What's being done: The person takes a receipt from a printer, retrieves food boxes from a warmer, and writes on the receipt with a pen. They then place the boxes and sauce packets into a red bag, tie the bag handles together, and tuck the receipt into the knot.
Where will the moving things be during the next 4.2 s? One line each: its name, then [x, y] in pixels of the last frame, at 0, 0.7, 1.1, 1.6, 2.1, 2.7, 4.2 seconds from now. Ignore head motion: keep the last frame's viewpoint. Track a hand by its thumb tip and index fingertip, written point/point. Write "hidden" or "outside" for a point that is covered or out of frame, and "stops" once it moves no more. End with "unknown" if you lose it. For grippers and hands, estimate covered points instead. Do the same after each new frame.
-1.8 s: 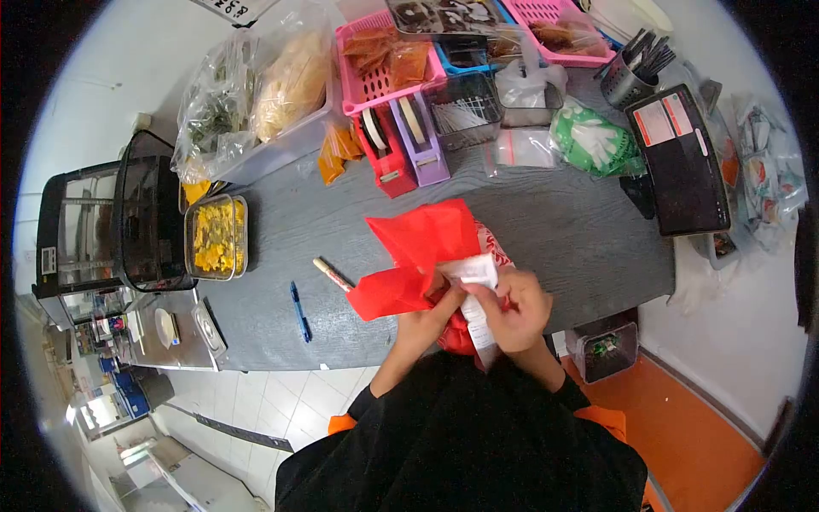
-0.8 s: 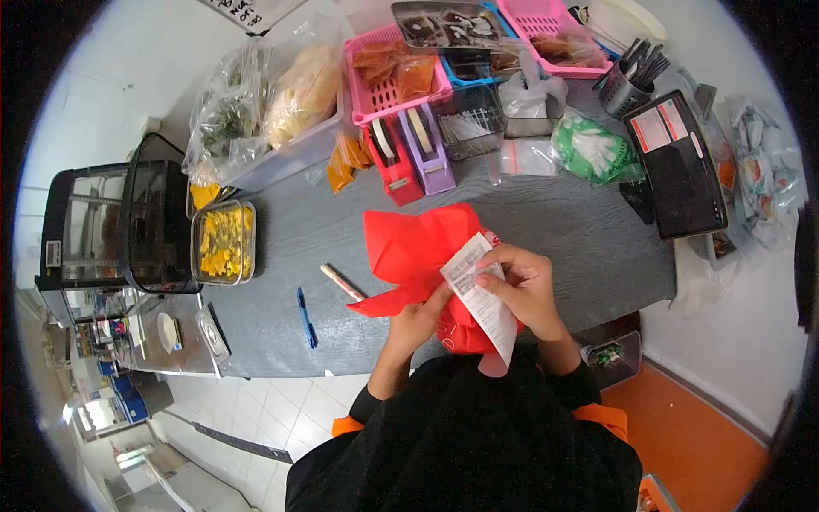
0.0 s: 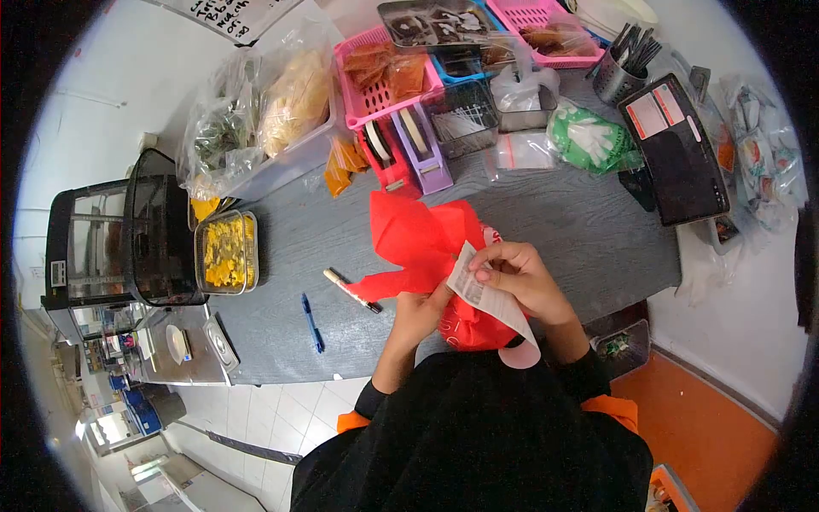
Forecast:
red bag with white print: [448, 271] [439, 273] [439, 296] [442, 294] [443, 286] [456, 289] [459, 272]
white paper receipt: [498, 302] [491, 311] [504, 341] [476, 347] [477, 346] [508, 336] [518, 343]
left hand: [454, 281]/[449, 258] [469, 271]/[444, 248] [449, 287]/[434, 282] [438, 300]/[433, 289] [443, 292]/[434, 282] [467, 290]/[457, 278] [482, 270]/[465, 275]
right hand: [481, 276]/[471, 269] [490, 295]/[480, 293] [479, 314]/[467, 308] [469, 311]/[455, 305] [471, 297]/[466, 290] [496, 321]/[492, 320] [491, 302]/[482, 297]

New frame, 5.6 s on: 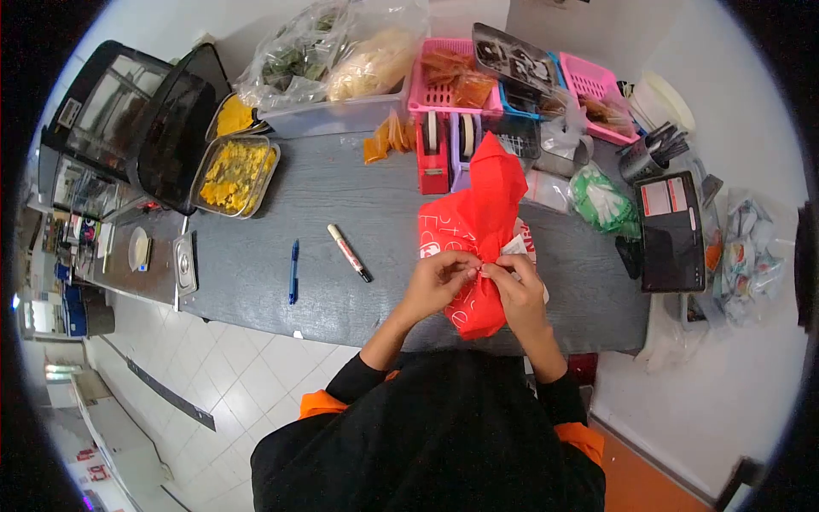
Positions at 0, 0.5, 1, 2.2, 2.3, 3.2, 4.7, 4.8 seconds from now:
red bag with white print: [479, 252] [481, 253] [476, 249] [469, 256] [464, 254] [460, 256] [465, 267] [465, 267]
white paper receipt: [518, 251] [524, 254] [525, 261] [505, 252] [505, 254] [497, 262] [514, 269] [514, 269]
left hand: [473, 272]/[476, 264] [472, 273]/[476, 264] [471, 273]/[467, 271] [467, 280]/[465, 267] [463, 279]/[463, 265] [458, 284]/[453, 274] [407, 297]/[403, 289] [362, 300]/[358, 294]
right hand: [491, 277]/[490, 267] [486, 277]/[499, 258] [490, 282]/[492, 269] [483, 276]/[486, 273] [479, 278]/[484, 277] [477, 280]/[477, 276] [546, 252]/[548, 228] [535, 257]/[544, 220]

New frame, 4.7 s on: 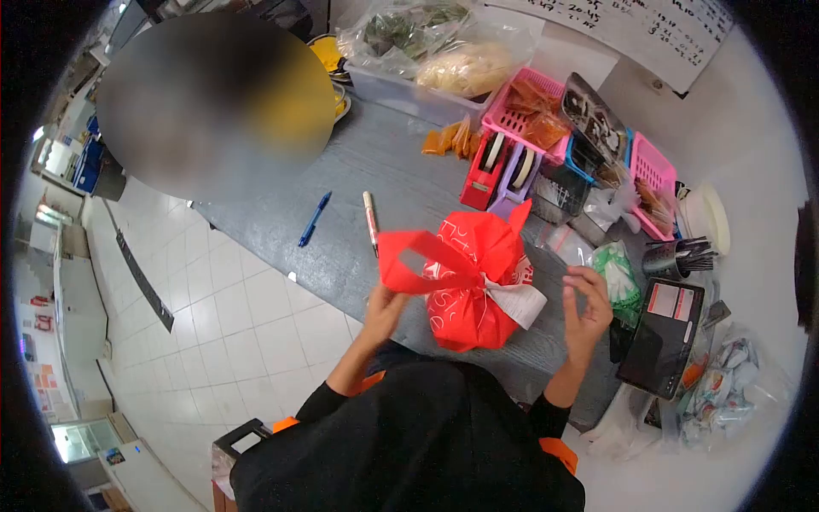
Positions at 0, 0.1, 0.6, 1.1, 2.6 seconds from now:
red bag with white print: [475, 282] [475, 282] [482, 271] [478, 489] outside
white paper receipt: [517, 302] [517, 302] [509, 302] outside outside
left hand: [411, 285]/[411, 277] [368, 270]/[366, 264] [411, 240]/[414, 234] [442, 329]/[447, 328] [347, 500]/[349, 498]
right hand: [550, 299]/[561, 280] [539, 299]/[560, 271] [523, 274]/[534, 257] outside outside

